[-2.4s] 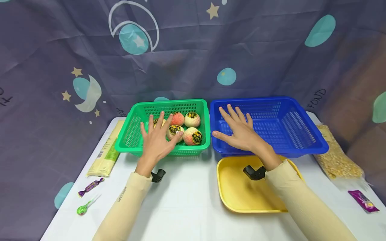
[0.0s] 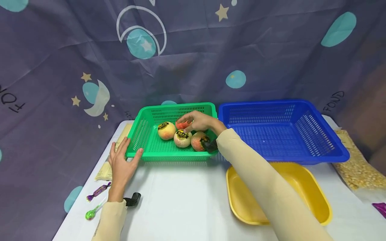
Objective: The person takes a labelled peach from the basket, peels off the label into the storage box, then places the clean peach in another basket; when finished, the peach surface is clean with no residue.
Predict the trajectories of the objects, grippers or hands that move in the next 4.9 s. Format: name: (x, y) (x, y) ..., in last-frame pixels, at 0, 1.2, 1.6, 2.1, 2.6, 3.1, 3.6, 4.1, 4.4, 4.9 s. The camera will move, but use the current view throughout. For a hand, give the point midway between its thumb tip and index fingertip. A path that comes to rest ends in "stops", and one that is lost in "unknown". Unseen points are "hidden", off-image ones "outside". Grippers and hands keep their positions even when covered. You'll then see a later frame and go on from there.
pale yellow peach: (182, 139) (182, 141) (182, 141) (178, 137) (173, 130) (190, 150) (199, 183) (204, 186) stops
black and yellow sticker label: (182, 135) (182, 137) (181, 138) (177, 133) (174, 126) (193, 146) (201, 181) (204, 183) (205, 183) (207, 182)
left hand: (140, 144) (140, 145) (140, 145) (141, 145) (141, 145) (141, 144) (141, 144) (142, 143) (150, 144) (189, 170)
right hand: (186, 128) (185, 141) (183, 142) (180, 136) (176, 129) (193, 148) (203, 181) (207, 185) stops

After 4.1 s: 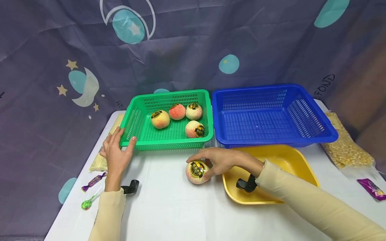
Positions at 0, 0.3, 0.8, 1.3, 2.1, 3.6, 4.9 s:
black and yellow sticker label: (197, 169) (198, 169) (200, 168) (197, 167) (203, 173) (236, 172) (233, 173)
left hand: (133, 133) (142, 133) (182, 157) (202, 168) (206, 174) stops
right hand: (201, 172) (201, 171) (204, 171) (203, 169) (206, 169) (238, 168) (244, 170)

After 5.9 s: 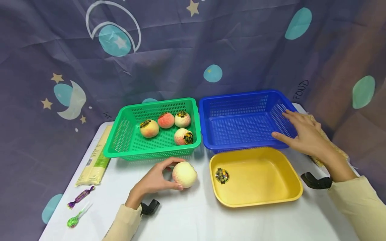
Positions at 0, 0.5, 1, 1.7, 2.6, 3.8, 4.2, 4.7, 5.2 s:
pale yellow peach: (185, 175) (184, 171) (188, 158) (216, 117) (248, 104) (246, 115) (245, 116) (242, 116) (242, 116)
left hand: (189, 176) (188, 173) (192, 159) (220, 117) (254, 102) (254, 114) (250, 114) (252, 110) (256, 102)
right hand: (284, 123) (296, 123) (298, 124) unknown

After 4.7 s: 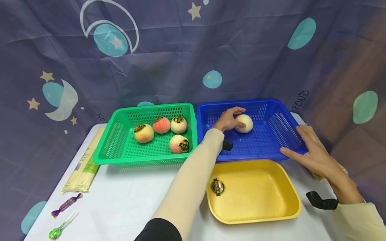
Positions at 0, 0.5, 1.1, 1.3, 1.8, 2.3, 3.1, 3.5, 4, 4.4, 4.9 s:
left hand: (252, 118) (256, 110) (230, 103) (206, 105) (151, 128) (118, 144) (113, 147) stops

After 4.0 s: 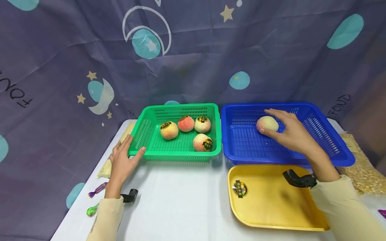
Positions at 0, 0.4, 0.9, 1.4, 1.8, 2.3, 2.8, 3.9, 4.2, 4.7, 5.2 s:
black and yellow sticker label: (184, 118) (184, 118) (184, 118) (184, 118) (184, 118) hidden hidden (183, 121) (182, 126) stops
right hand: (269, 121) (237, 121) (214, 118) (202, 115) (193, 115) (185, 116) (185, 118) (190, 121) (190, 127) (188, 129) (187, 128)

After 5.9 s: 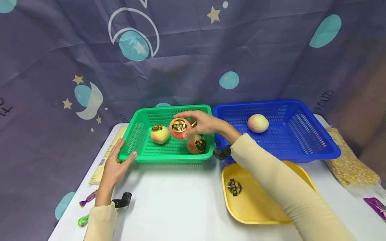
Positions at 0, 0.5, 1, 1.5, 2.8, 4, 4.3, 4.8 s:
red peach: (180, 129) (196, 144) (197, 175) (195, 187) (201, 191) (202, 187) stops
black and yellow sticker label: (179, 126) (196, 141) (198, 173) (193, 185) (200, 187) (206, 187) (212, 179) (234, 186)
right hand: (184, 128) (200, 143) (202, 174) (200, 186) (199, 187) (209, 183) (218, 176) (245, 183)

